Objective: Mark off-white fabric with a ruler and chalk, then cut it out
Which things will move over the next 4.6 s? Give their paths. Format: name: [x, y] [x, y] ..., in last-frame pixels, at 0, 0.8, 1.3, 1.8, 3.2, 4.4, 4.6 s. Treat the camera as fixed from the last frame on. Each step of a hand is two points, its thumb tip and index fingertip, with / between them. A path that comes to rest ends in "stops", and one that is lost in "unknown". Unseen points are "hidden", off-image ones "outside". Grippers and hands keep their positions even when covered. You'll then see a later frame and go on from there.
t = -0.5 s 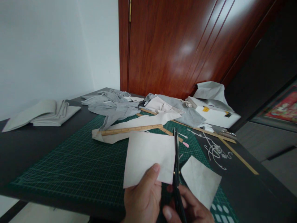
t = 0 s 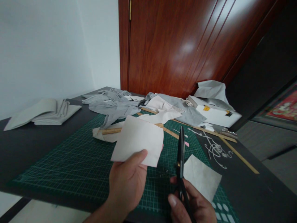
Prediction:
off-white fabric square with pink chalk edges: [138, 142] [162, 155] [169, 149] [164, 130] [149, 115] stops
black tailor's scissors: hidden [199, 150] [203, 141] [193, 145] [170, 154] stops
left hand: [149, 145]/[136, 127] [160, 157]/[171, 143] [178, 156]/[180, 140] [168, 137]/[168, 129] [158, 124]/[155, 109] stops

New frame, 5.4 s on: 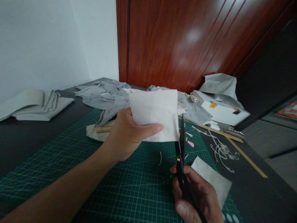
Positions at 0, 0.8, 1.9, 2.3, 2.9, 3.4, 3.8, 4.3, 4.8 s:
right hand: [175, 207]/[170, 172] [173, 202]/[171, 172] [171, 200]/[171, 172] [170, 198]/[170, 173] [169, 199]/[171, 172] [170, 201]/[170, 172] [170, 200]/[169, 172] stops

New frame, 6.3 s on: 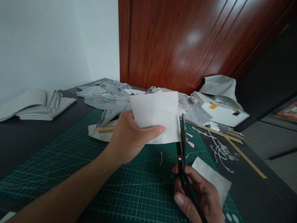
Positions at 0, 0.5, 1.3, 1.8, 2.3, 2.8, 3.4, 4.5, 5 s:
off-white fabric square with pink chalk edges: [156, 117] [157, 118] [156, 117] [157, 118] [157, 118] [158, 120] [157, 120] [158, 120] [161, 125]
right hand: [171, 192]/[172, 174] [170, 191]/[172, 174] [168, 190]/[172, 174] [168, 190]/[171, 174] [168, 195]/[172, 174] [169, 192]/[172, 174] [169, 191]/[173, 174] [169, 199]/[172, 174] [174, 200]/[174, 172]

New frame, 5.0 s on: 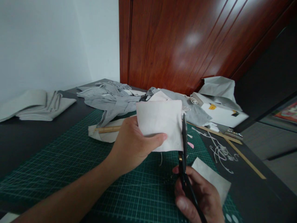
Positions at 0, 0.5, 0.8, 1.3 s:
right hand: [174, 200]/[173, 173] [174, 198]/[172, 173] [172, 197]/[173, 174] [171, 194]/[173, 174]

